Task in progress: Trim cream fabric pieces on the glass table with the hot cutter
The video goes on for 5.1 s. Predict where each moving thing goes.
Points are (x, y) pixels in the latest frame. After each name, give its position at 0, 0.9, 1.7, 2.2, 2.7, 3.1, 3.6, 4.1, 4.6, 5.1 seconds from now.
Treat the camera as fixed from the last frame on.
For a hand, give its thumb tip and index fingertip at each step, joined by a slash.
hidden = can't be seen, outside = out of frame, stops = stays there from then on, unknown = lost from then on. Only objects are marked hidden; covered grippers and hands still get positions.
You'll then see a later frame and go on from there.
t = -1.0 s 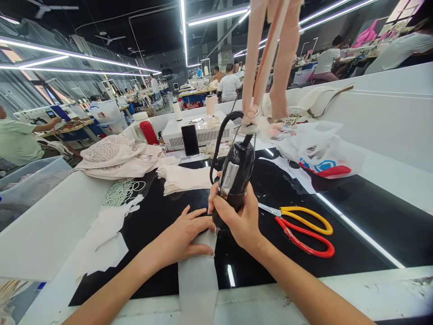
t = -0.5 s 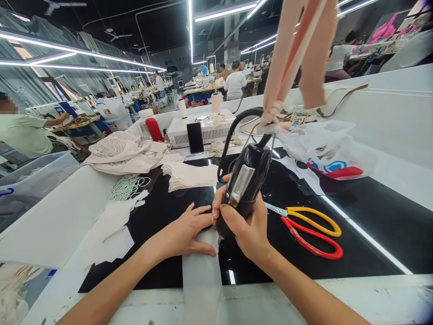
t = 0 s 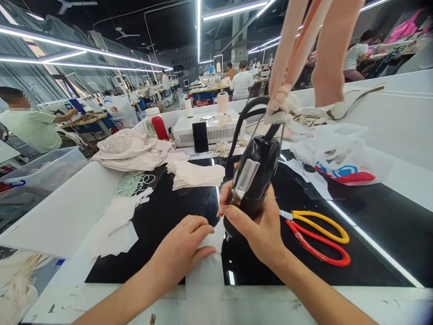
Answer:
black handheld hot cutter: (252, 182) (291, 197) (298, 224) (262, 175) (261, 177) (268, 181) (278, 180) (278, 180) (266, 185) (277, 187)
cream fabric piece with seam: (206, 266) (204, 256) (204, 266) (206, 270) (205, 272) (204, 271) (203, 271) (209, 271) stops
left hand: (212, 250)/(216, 235) (209, 227)/(221, 226) (207, 236)/(210, 241) (201, 241)/(212, 243) (203, 242)/(212, 242) (204, 241)/(213, 241) (203, 241)/(212, 238) (211, 250)/(217, 253) (208, 256)/(217, 252) (208, 259)/(217, 253)
right hand: (219, 206)/(236, 193) (233, 210)/(245, 188) (249, 225)/(255, 195) (205, 183)/(221, 168) (204, 187)/(217, 171) (209, 189)/(221, 173) (217, 191)/(229, 174) (225, 197)/(235, 180) (217, 201)/(228, 183) (222, 203)/(233, 187)

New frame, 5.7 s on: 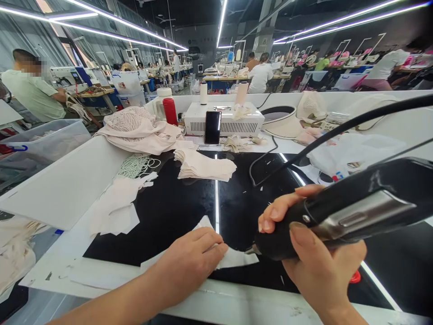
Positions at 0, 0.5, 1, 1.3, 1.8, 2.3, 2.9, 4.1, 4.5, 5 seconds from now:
cream fabric piece with seam: (203, 248) (196, 240) (196, 242) (195, 243) (219, 263) (206, 201) (197, 164) (206, 168) stops
cream fabric piece with seam: hidden hidden hidden hidden hidden hidden hidden (159, 240) (179, 252) (171, 268)
left hand: (217, 252)/(227, 253) (218, 261)/(230, 260) (221, 266)/(236, 263) (226, 270)/(238, 266) (224, 249)/(224, 254) (210, 167)/(212, 169) (175, 159)/(171, 157) (146, 230)/(146, 228) (174, 233)/(180, 229) (177, 228)/(174, 243)
right hand: (287, 217)/(300, 194) (284, 219)/(300, 198) (274, 214)/(287, 195) (266, 212)/(279, 195) (281, 217)/(313, 186) unknown

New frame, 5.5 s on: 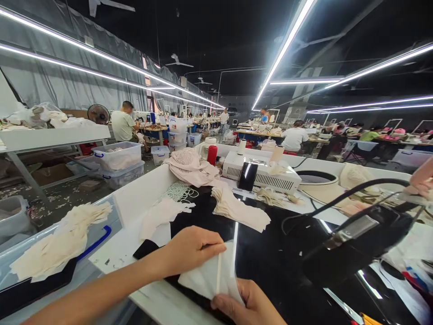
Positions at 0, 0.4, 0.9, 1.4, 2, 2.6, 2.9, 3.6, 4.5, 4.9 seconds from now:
black handheld hot cutter: (359, 244) (359, 244) (359, 244) (359, 244) (354, 239) (347, 257) (349, 259) (338, 250) (336, 248) (326, 249)
cream fabric piece with seam: (213, 274) (222, 261) (224, 257) (227, 258) (226, 257) (225, 260) (224, 258) (225, 257) stops
left hand: (226, 246)/(214, 257) (253, 313)/(249, 279) (241, 305)/(248, 291) (250, 304)/(251, 306) (246, 295)/(244, 307) (245, 300)/(244, 312) (246, 297)/(243, 308) (246, 298)/(251, 309) (249, 291)/(256, 300) (246, 297)/(256, 305)

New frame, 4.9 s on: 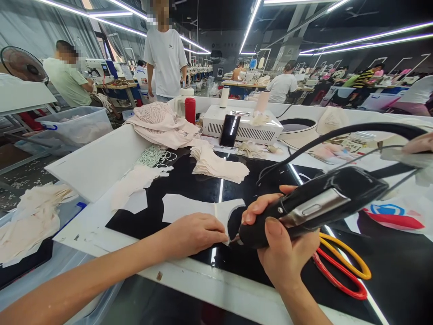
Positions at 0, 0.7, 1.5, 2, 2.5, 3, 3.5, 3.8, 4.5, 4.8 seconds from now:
black handheld hot cutter: (313, 205) (308, 203) (307, 202) (305, 207) (343, 188) (330, 188) (332, 189) (333, 189) (345, 189) (335, 191)
cream fabric piece with seam: (202, 209) (201, 211) (201, 211) (202, 213) (193, 223) (189, 224) stops
left hand: (220, 239)/(229, 243) (222, 243)/(226, 243) (221, 243)/(227, 243) (219, 248)/(227, 241) (228, 241)/(235, 245) (240, 233)/(235, 242) (245, 226)/(239, 234) (242, 232)/(236, 239) (241, 229)/(236, 241) (242, 228)/(237, 241)
right hand: (263, 213)/(281, 192) (262, 211)/(280, 190) (262, 208)/(277, 188) (256, 216)/(273, 195) (296, 187)/(317, 174) (286, 191)/(306, 179) (286, 192)/(309, 179) (286, 192)/(308, 179) (294, 192)/(316, 178) (289, 193)/(311, 180)

